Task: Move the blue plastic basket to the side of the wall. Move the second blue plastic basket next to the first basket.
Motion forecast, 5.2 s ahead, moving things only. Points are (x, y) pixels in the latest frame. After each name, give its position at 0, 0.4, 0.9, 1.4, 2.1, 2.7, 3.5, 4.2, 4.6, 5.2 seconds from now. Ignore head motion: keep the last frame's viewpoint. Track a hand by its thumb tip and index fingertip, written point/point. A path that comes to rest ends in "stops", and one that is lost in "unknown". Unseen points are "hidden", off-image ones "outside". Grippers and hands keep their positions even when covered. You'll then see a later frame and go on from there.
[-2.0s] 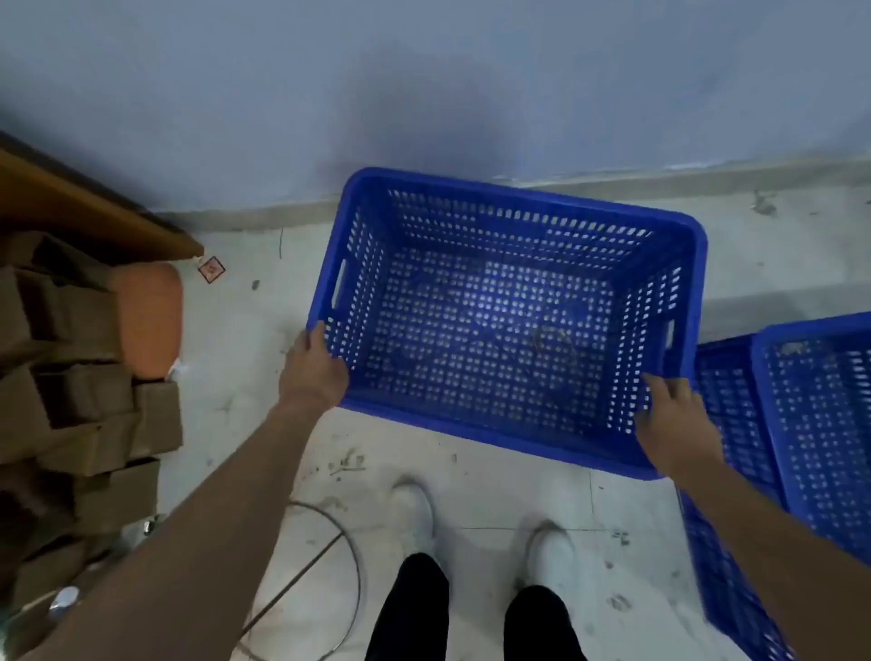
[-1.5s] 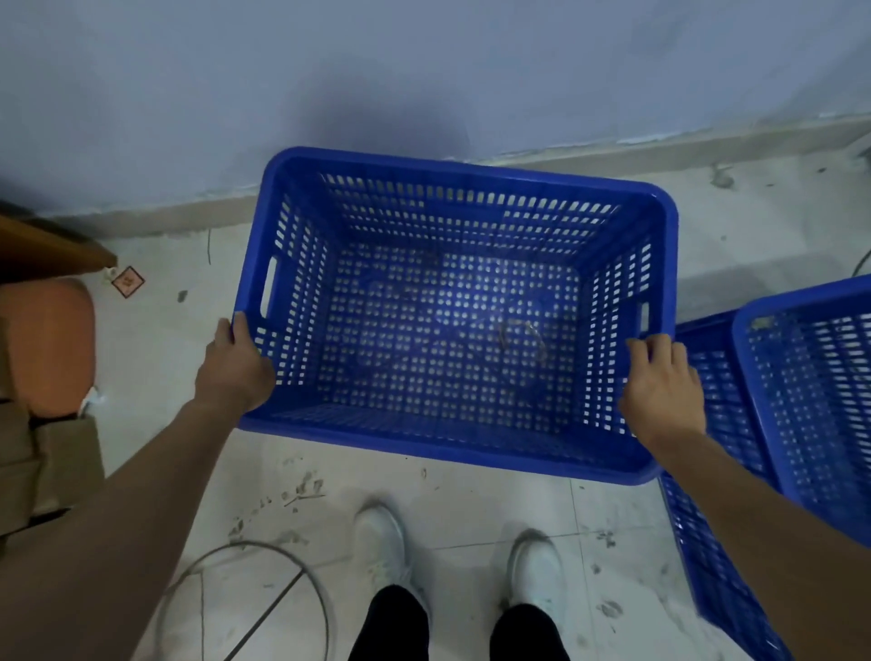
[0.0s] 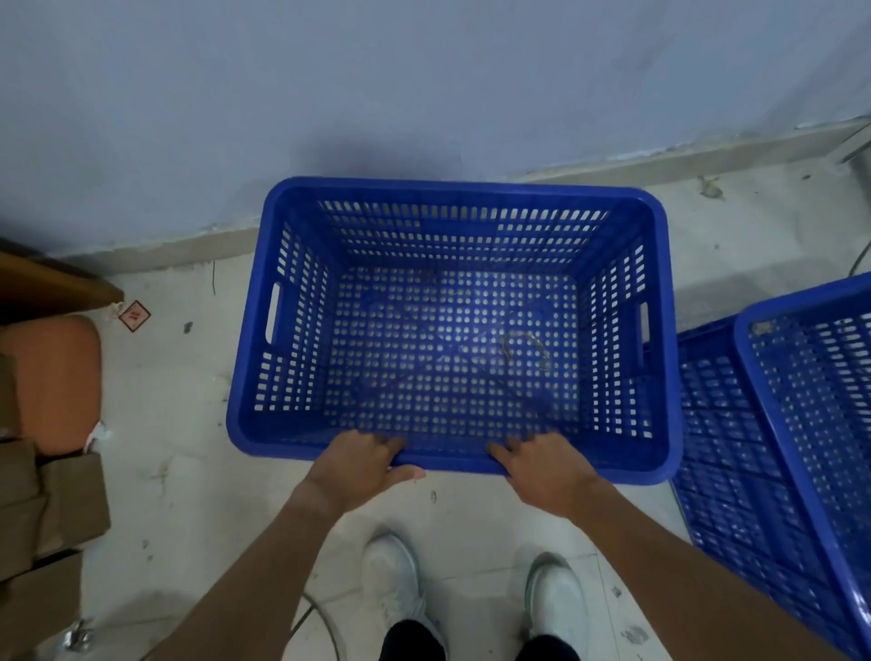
blue plastic basket: (455, 331) (458, 293) (434, 268) (420, 269) (385, 265) stops
left hand: (427, 469)/(398, 454) (430, 419)/(400, 405) (395, 390)/(378, 372) (405, 379)/(397, 352) (740, 358)/(649, 225) unknown
right hand: (506, 464)/(489, 437) (517, 400)/(497, 382) (496, 363)/(487, 351) (487, 364)/(497, 338) outside unknown

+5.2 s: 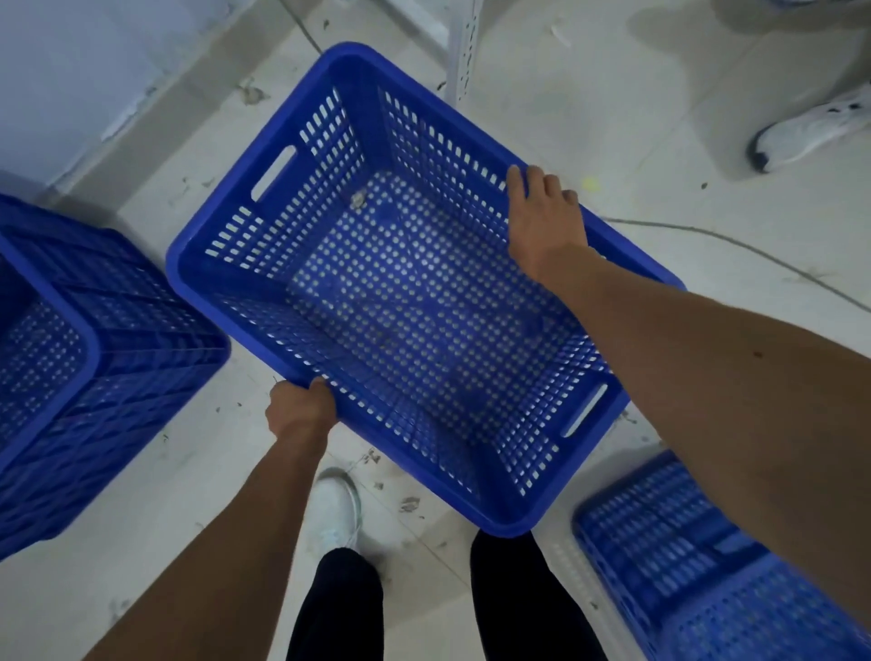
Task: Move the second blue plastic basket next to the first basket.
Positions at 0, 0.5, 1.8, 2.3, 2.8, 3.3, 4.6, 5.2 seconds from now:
blue plastic basket: (419, 293) (415, 302) hidden hidden hidden hidden outside outside
right hand: (525, 242)/(523, 169) (531, 210)/(535, 173) unknown

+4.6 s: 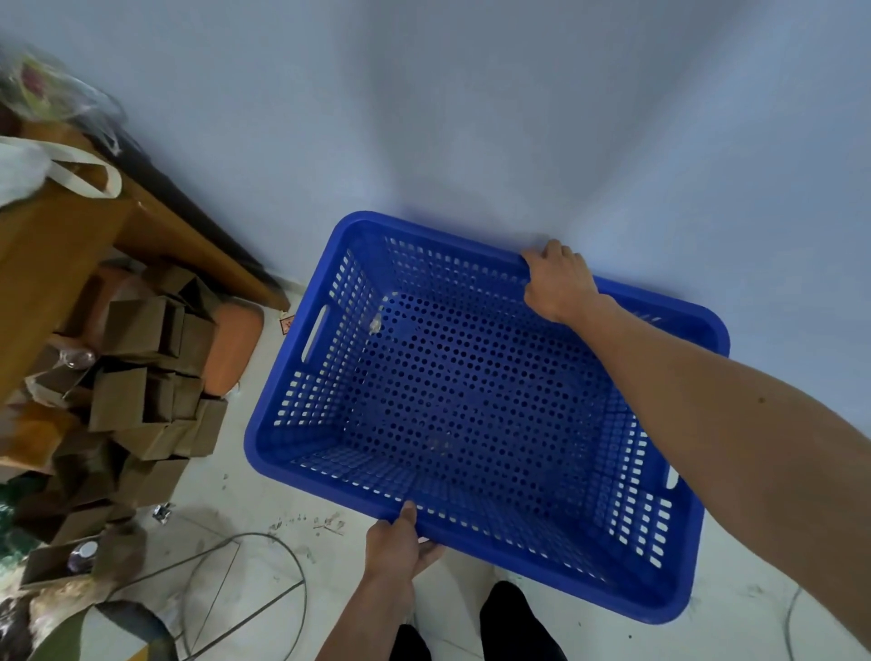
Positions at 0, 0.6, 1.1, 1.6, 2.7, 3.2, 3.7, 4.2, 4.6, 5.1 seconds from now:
blue plastic basket: (479, 409) (473, 402) (478, 394) (478, 392) (489, 400) (473, 397) (482, 403) (498, 403) (499, 420) (504, 455)
left hand: (414, 509)/(421, 510) (411, 492)/(414, 511) (353, 513)/(366, 474) (357, 491)/(379, 474) (398, 504)/(389, 485) (372, 499)/(404, 471) (376, 505)/(401, 478) (382, 511)/(409, 475) (415, 550)/(425, 507) outside
right hand: (533, 285)/(532, 258) (495, 353)/(504, 301) (500, 582)/(531, 550) (546, 566)/(539, 539) (549, 575)/(543, 543) (519, 570)/(513, 525) (557, 580)/(549, 545) (547, 565)/(549, 524) (529, 594)/(557, 547) outside

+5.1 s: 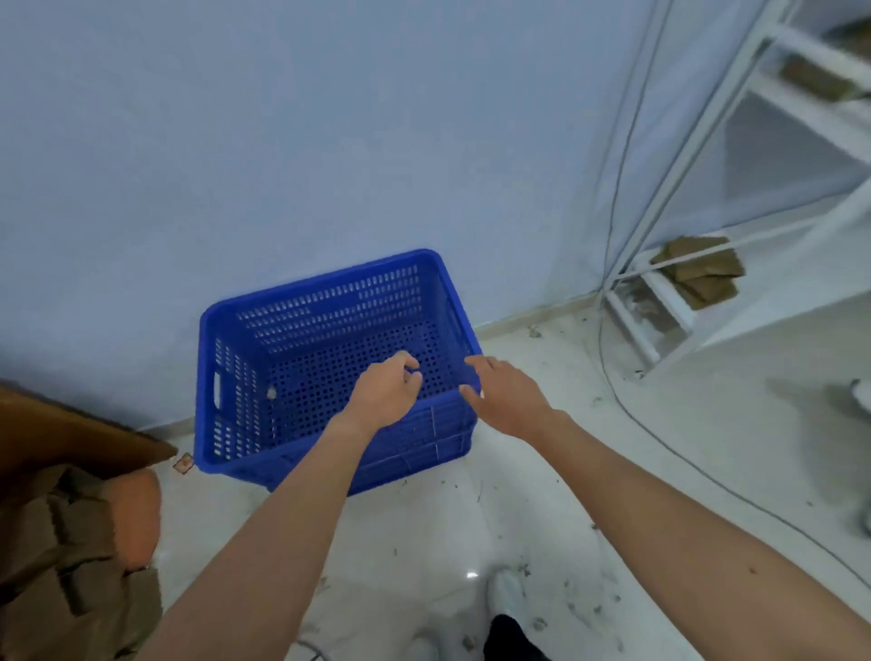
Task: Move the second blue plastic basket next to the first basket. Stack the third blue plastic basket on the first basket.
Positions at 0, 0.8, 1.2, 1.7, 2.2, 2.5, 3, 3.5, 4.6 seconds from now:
left hand: (417, 372)/(414, 364) outside outside outside outside outside outside outside outside
right hand: (462, 384)/(469, 357) outside outside outside outside outside outside outside outside

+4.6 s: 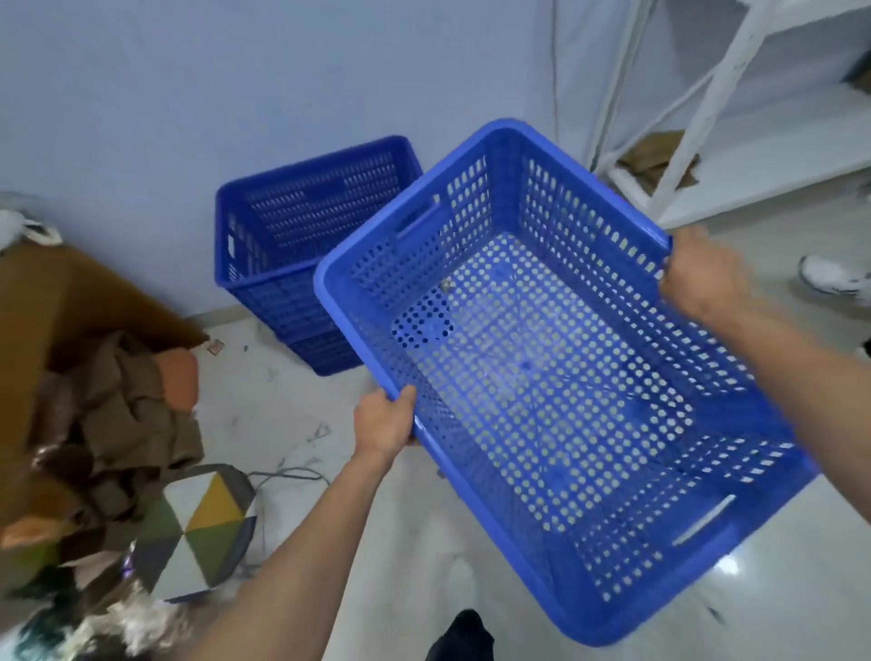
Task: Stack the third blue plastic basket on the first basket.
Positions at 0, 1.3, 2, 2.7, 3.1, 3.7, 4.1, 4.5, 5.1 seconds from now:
lighter blue plastic basket: (551, 375) (304, 138) (290, 131) (285, 136) (261, 112) (255, 128) (260, 125) (266, 112) (268, 107)
left hand: (410, 395)/(414, 411) (151, 145)/(181, 190) (220, 164)/(240, 182) (214, 153)/(230, 176) (214, 132)/(193, 169) (180, 184)/(176, 185) (192, 184)/(183, 183) (205, 180)/(188, 176) (208, 182)/(203, 174)
right hand: (673, 272)/(682, 253) outside (240, 11)/(240, 6) (243, 63)/(236, 40) (250, 99)/(260, 96) (306, 152)/(302, 143) (309, 146)/(305, 139) (320, 132)/(310, 126) (322, 136)/(322, 125)

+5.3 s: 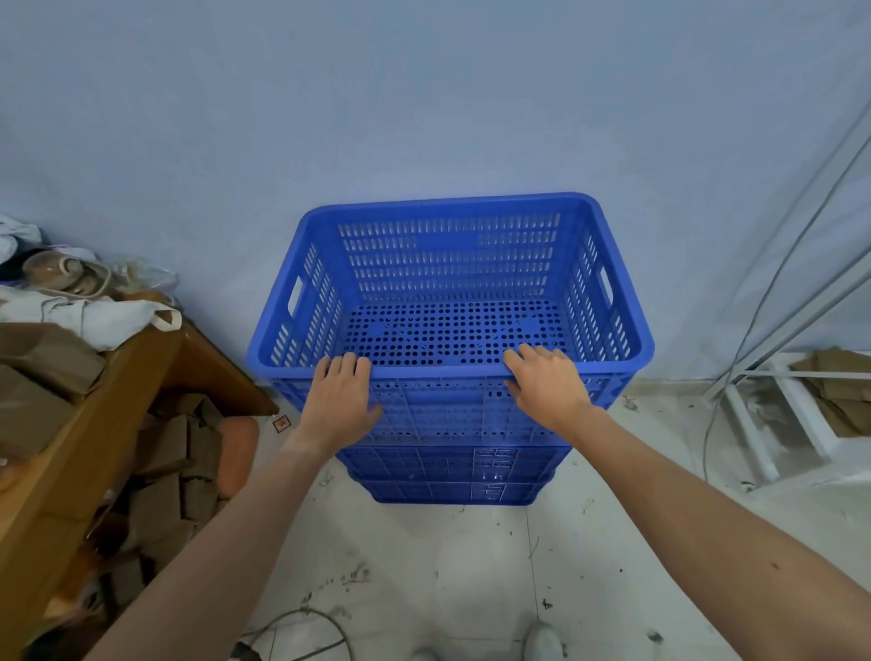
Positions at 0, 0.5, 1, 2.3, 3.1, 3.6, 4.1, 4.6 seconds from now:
left hand: (379, 405)/(362, 377) (336, 379)/(333, 366) (299, 383)/(304, 366) (290, 370)/(293, 359) (298, 378)/(305, 366) (303, 378)/(306, 366) (306, 382)/(302, 367) (300, 385)/(297, 373)
right hand: (509, 378)/(514, 364) (513, 375)/(530, 366) (505, 373)/(522, 364) (560, 383)/(572, 368) (510, 389)/(535, 372) (514, 383)/(540, 368) (509, 391)/(536, 380) (508, 392)/(539, 378)

